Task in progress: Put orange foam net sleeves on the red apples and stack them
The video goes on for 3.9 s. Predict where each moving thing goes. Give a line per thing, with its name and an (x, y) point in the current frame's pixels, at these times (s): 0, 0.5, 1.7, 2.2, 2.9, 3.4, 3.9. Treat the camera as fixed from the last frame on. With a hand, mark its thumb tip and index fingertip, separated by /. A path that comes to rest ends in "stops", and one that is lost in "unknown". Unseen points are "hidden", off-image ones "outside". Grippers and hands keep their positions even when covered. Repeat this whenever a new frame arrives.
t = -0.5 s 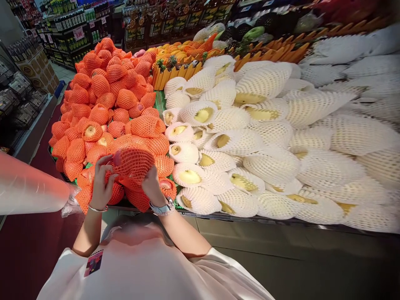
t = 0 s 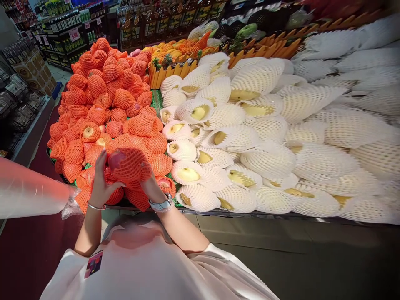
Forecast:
orange foam net sleeve: (129, 165) (128, 169) (109, 168) (105, 168) (122, 168) (121, 169) (127, 168)
red apple: (124, 163) (121, 169) (105, 168) (102, 168) (117, 168) (118, 168) (122, 167)
left hand: (122, 181)/(107, 156) (119, 180)/(113, 162) (108, 176)/(92, 173) (101, 173)/(94, 170) (102, 181)/(104, 169) (100, 176)/(102, 177) (114, 181)/(108, 177)

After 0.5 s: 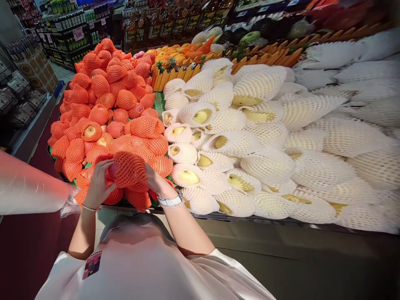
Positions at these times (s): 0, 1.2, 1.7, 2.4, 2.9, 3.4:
orange foam net sleeve: (129, 169) (110, 168) (106, 167) (124, 168) (122, 169) (128, 169)
red apple: (123, 169) (106, 168) (103, 167) (118, 168) (119, 168) (124, 167)
left hand: (120, 180)/(115, 162) (109, 176)/(94, 172) (102, 173)/(95, 169) (104, 181)/(106, 168) (102, 175)/(103, 177) (115, 181)/(109, 177)

